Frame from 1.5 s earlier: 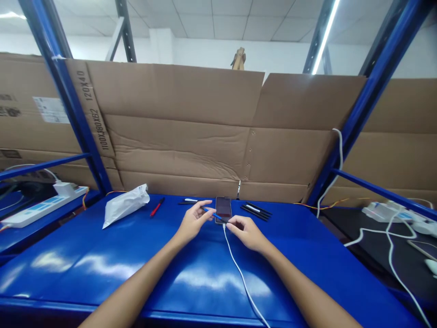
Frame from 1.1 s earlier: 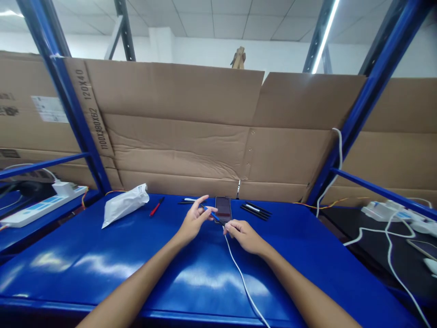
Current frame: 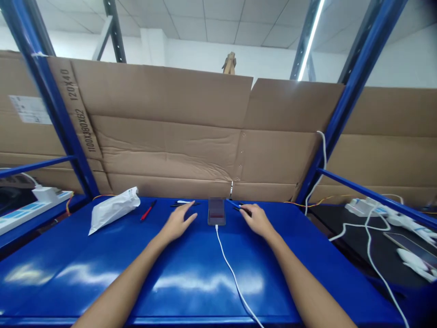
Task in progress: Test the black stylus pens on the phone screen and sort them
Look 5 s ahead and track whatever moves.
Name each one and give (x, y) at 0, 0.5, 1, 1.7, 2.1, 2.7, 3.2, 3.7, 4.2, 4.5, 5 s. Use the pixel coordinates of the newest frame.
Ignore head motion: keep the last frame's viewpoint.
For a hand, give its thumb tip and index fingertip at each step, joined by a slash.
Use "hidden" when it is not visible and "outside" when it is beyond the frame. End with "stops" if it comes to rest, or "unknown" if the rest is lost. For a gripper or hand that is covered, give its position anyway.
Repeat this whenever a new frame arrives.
blue pen: (236, 206) (246, 207) stops
black pen barrel: hidden (187, 207) (209, 217) (216, 225) (215, 224) (214, 223) (215, 225) (214, 226) (206, 224) (201, 235) (201, 225)
left hand: (196, 215)/(195, 202) (180, 211)/(178, 208) (200, 214)/(201, 222) (210, 226)/(214, 232) (210, 227)/(213, 225) (208, 224)/(209, 228) (210, 228)/(213, 230) (208, 225)/(202, 235) (210, 226)/(210, 229) (206, 229)/(203, 234) (204, 226)/(206, 227)
right hand: (241, 210)/(237, 209) (254, 211)/(253, 209) (227, 220)/(224, 214) (223, 222)/(226, 233) (227, 217)/(232, 231) (223, 224)/(222, 226) (223, 226)/(222, 229) (222, 228)/(221, 229) (225, 224)/(225, 228) (225, 232)/(224, 234) (229, 230)/(227, 230)

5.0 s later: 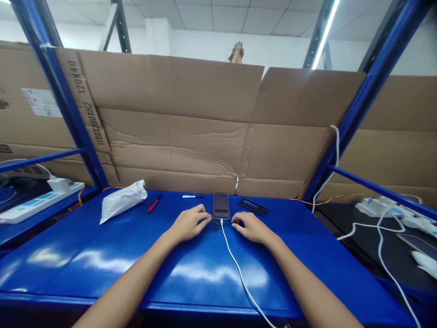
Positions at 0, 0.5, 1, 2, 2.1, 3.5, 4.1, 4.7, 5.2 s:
black pen barrel: (206, 219) (207, 216) (215, 218) (218, 217) (217, 216) (216, 208) (221, 216) (222, 218) (221, 229)
left hand: (209, 219)/(211, 221) (205, 214)/(211, 214) (215, 219)/(216, 219) (212, 219)/(212, 216) (211, 217)/(211, 216) (209, 210)/(211, 208) (211, 216)/(214, 215) (210, 218)/(214, 217) (213, 236)/(218, 230)
right hand: (234, 225)/(232, 225) (235, 226)/(230, 225) (225, 225)/(223, 225) (234, 216)/(232, 219) (235, 215)/(234, 220) (232, 216)/(230, 216) (236, 219)/(231, 217) (235, 221)/(230, 221) (234, 229)/(234, 231)

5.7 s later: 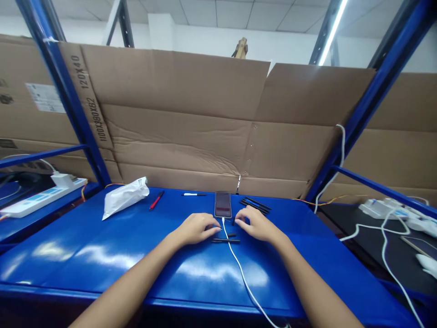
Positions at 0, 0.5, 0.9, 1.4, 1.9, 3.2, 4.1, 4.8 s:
left hand: (219, 230)/(221, 229) (220, 229)/(221, 229) (220, 226)/(219, 227) (218, 224)/(220, 225) (219, 222)/(221, 223) (221, 224)/(221, 224) (210, 219)/(211, 221) (224, 246)/(223, 241)
right hand: (237, 221)/(236, 223) (232, 224)/(230, 223) (229, 223)/(228, 223) (237, 215)/(232, 216) (238, 220)/(236, 222) (230, 222)/(226, 222) stops

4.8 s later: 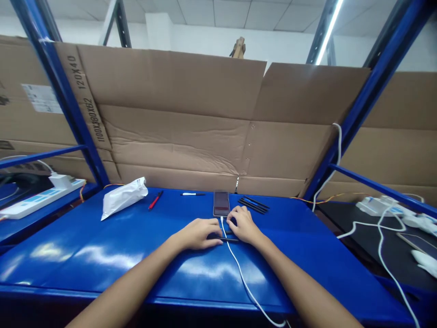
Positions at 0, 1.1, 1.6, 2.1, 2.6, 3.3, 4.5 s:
black pen barrel: (223, 240) (213, 236) stops
left hand: (222, 244)/(222, 239) (212, 231)/(212, 230) (208, 223)/(207, 224) (206, 220)/(206, 224) (207, 219)/(205, 223) (208, 217)/(206, 220) (212, 230)/(208, 227)

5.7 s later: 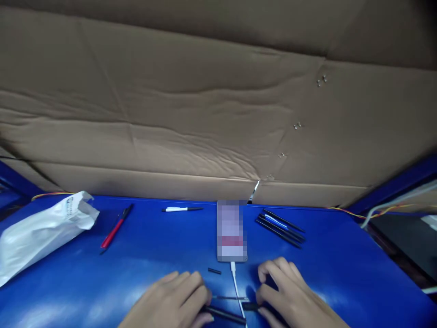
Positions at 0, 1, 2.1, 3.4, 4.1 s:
black pen barrel: (220, 313) (222, 294) (220, 305) (222, 325) (220, 296)
thin pen refill: (229, 298) hidden (229, 301) hidden (232, 307)
black pen tip cone: (250, 306) (256, 294) hidden hidden hidden
small black pen insert: (214, 271) (214, 271) (214, 271) (219, 272) (253, 284)
left hand: (209, 313)/(205, 307) (212, 299)/(210, 297) (209, 309)/(206, 312) outside (213, 308)/(223, 301)
right hand: (262, 306)/(260, 308) (266, 302)/(250, 283) (246, 294)/(237, 292) (228, 279)/(221, 281) (258, 283)/(256, 278)

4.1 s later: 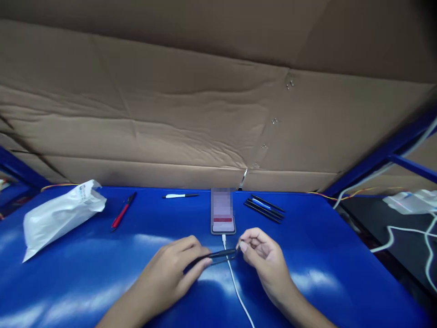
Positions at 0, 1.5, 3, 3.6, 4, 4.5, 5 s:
black pen barrel: (212, 256) (204, 241) (213, 249) (213, 250) (214, 250) (213, 250) (211, 244)
thin pen refill: (222, 261) (224, 259) (235, 249) (235, 248) (235, 249) stops
left hand: (207, 260)/(214, 258) (198, 244)/(201, 242) (205, 254)/(210, 251) (206, 255)/(211, 251) (205, 254)/(213, 250) (207, 246)/(212, 244) (211, 239)/(202, 218)
right hand: (240, 241)/(240, 241) (240, 255)/(234, 257) (246, 248)/(242, 254) (244, 249)/(242, 255) (243, 249)/(240, 255) (244, 252)/(238, 254) (243, 254)/(236, 249)

